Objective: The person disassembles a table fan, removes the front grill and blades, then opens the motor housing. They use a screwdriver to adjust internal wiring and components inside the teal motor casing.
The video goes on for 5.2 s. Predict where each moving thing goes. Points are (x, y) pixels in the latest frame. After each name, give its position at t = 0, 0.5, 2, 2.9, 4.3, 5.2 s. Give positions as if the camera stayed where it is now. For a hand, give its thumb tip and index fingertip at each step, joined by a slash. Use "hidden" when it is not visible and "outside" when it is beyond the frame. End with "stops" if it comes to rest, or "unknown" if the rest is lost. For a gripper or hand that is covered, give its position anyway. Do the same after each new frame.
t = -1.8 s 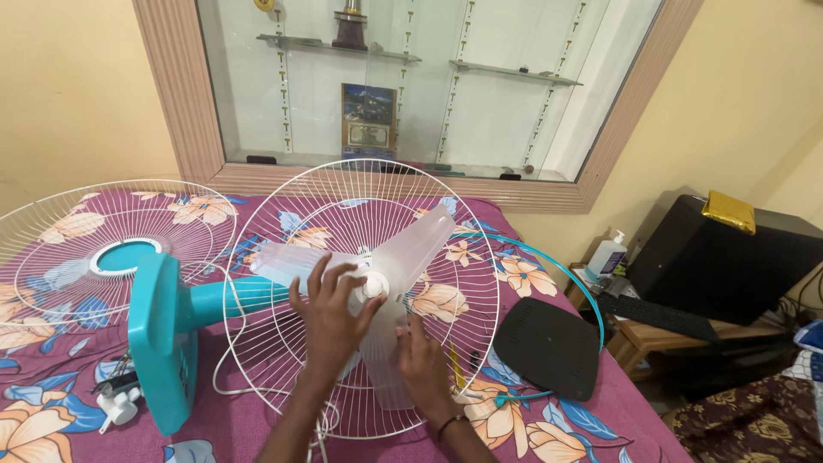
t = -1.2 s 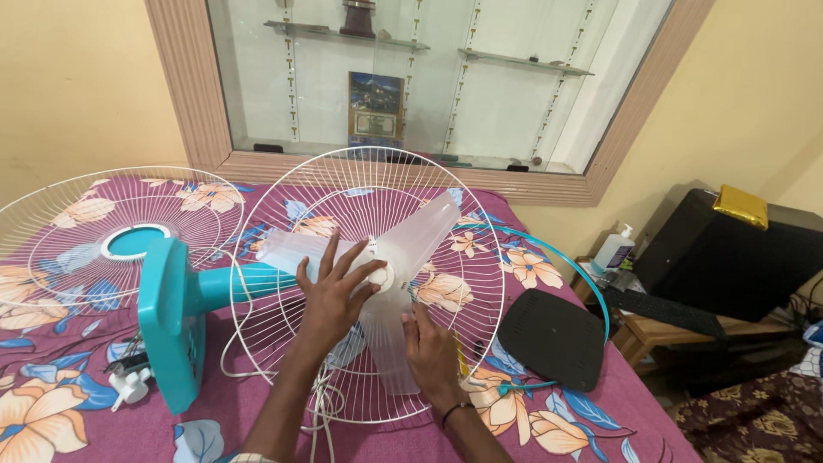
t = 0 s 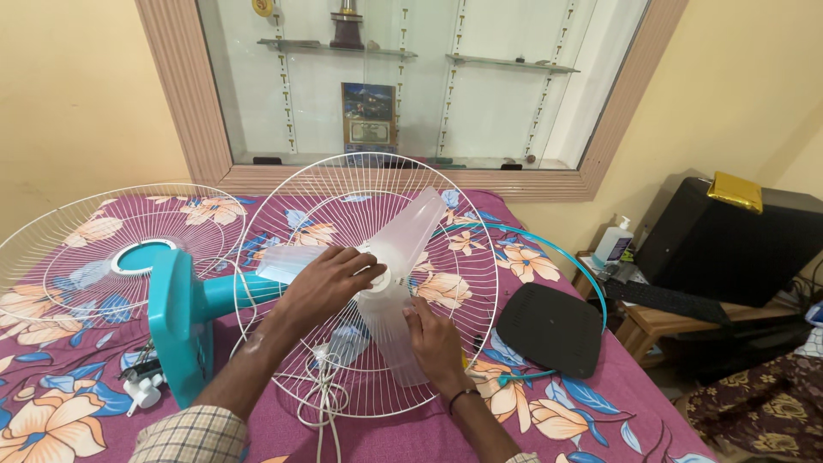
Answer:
left hand: (362, 289)/(380, 271) (382, 281)/(367, 265) (364, 288)/(378, 264) (359, 287)/(386, 265) (293, 305)/(273, 292) (247, 318)/(240, 307)
right hand: (407, 309)/(409, 300) (407, 306)/(410, 300) (406, 307)/(409, 302) (404, 308)/(408, 299) (420, 304)/(419, 308) (482, 290)/(476, 297)

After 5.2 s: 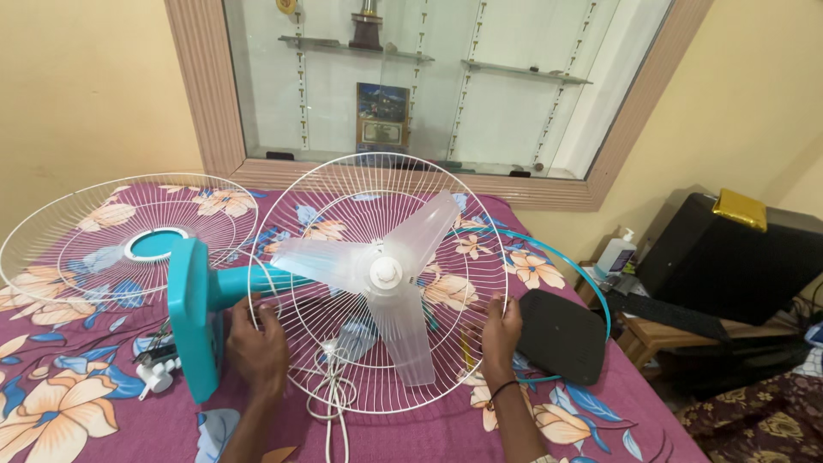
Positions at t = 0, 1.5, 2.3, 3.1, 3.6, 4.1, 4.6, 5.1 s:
teal table fan: (270, 280) (271, 280) (279, 280) (303, 272) (313, 266) (324, 267) (324, 274) (317, 268)
left hand: (264, 307)/(258, 296) (246, 295)/(264, 288) (249, 288)/(265, 287) (291, 300)/(288, 287) (304, 303)/(305, 293) (367, 333)/(339, 305) (398, 388)/(376, 385) (229, 257)/(232, 256)
right hand: (495, 292)/(488, 299) (500, 296)/(476, 305) (452, 363)/(445, 359) (490, 293)/(471, 295) (482, 277)/(470, 281) (489, 279)/(470, 281) (468, 304)/(481, 300) (466, 309)/(471, 303)

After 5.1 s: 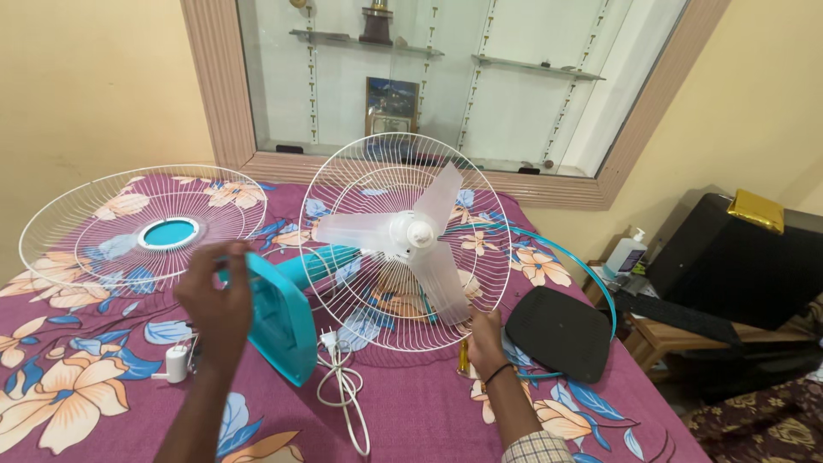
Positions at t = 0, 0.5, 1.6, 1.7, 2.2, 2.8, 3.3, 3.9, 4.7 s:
teal table fan: (324, 261) (331, 263) (347, 255) (347, 254) (376, 248) (395, 252) (394, 259) (389, 252) (403, 234)
left hand: (241, 247)/(244, 247) (242, 266)/(229, 266) (277, 303)/(258, 289) (278, 302)/(261, 287) (318, 308)/(300, 297) (335, 295)/(331, 296) (332, 314)/(337, 289) (342, 330)/(345, 323) (369, 305)/(377, 294)
right hand: (470, 306)/(475, 301) (477, 312)/(484, 307) (436, 265)/(432, 259) (423, 287)/(420, 270) (422, 280)/(425, 267) (451, 259)/(457, 260) (452, 272)/(456, 266) (432, 290)/(429, 294) (444, 262)/(442, 260)

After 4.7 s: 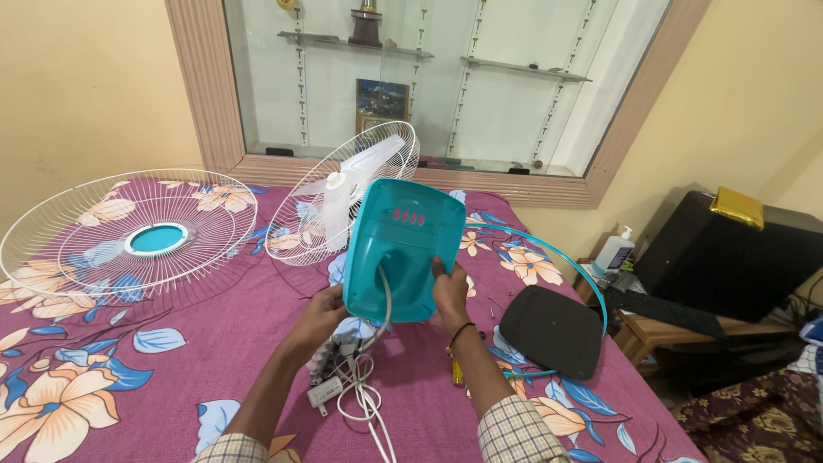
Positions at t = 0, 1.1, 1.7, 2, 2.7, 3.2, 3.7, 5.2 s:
teal table fan: (392, 231) (394, 252) (379, 247) (374, 251) (372, 251) (378, 249) (360, 247) (369, 236)
white power cord: (360, 394) (363, 388) (364, 381) (357, 382) (373, 377) (376, 374) (362, 385) (365, 388)
left hand: (359, 304)/(368, 293) (347, 297)/(340, 303) (334, 289)/(328, 282) (303, 273)/(302, 282) (346, 219)/(351, 219) (388, 238)/(395, 227) (408, 262)/(412, 258) (345, 291)/(348, 283)
right hand: (435, 259)/(432, 256) (438, 283)/(437, 282) (420, 275)/(419, 273) (412, 284)/(412, 280) (409, 305)/(414, 289) (408, 302)/(419, 280) (412, 291)/(411, 282) (388, 340)/(389, 332)

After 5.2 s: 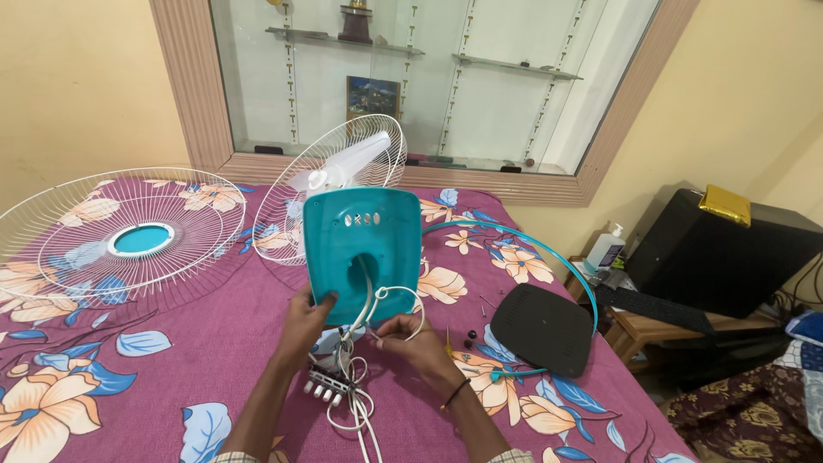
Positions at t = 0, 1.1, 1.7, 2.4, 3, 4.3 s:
black push-button switch unit: (328, 383) (328, 383) (332, 385) (355, 321) (371, 294) (369, 266)
left hand: (335, 293)/(338, 285) (325, 284)/(320, 272) (328, 296)/(323, 281) (328, 313)/(324, 298) (321, 299)/(323, 295) (351, 266)/(353, 252)
right hand: (378, 343)/(379, 334) (397, 306)/(425, 283) (352, 378)/(321, 372) (360, 339)/(355, 331) (367, 308)/(366, 298) (400, 309)/(399, 306)

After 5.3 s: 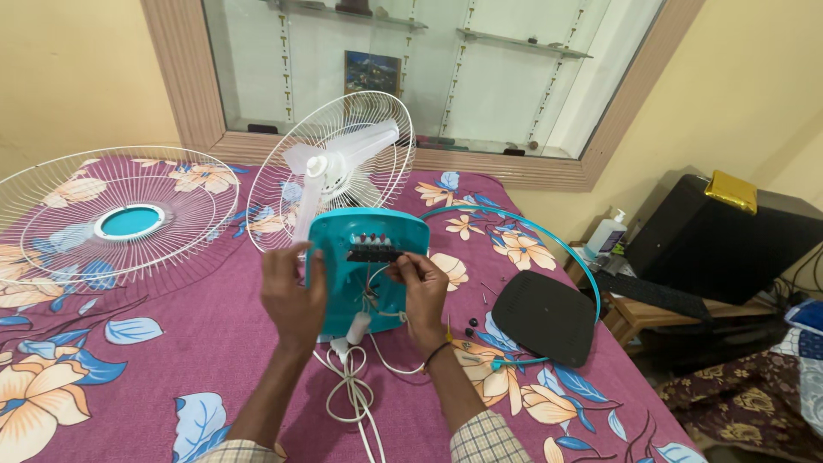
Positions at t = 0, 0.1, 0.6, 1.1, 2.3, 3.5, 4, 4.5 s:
left hand: (322, 254)/(311, 247) (316, 244)/(301, 232) (332, 236)/(325, 214) (317, 251)/(324, 205) (348, 253)/(318, 218) (348, 251)/(312, 219) (346, 255)/(313, 216) (357, 249)/(313, 216)
right hand: (403, 257)/(398, 253) (402, 256)/(396, 253) (400, 256)/(394, 254) (395, 258)/(391, 252) (392, 253)/(391, 252) (392, 270)/(386, 244) stops

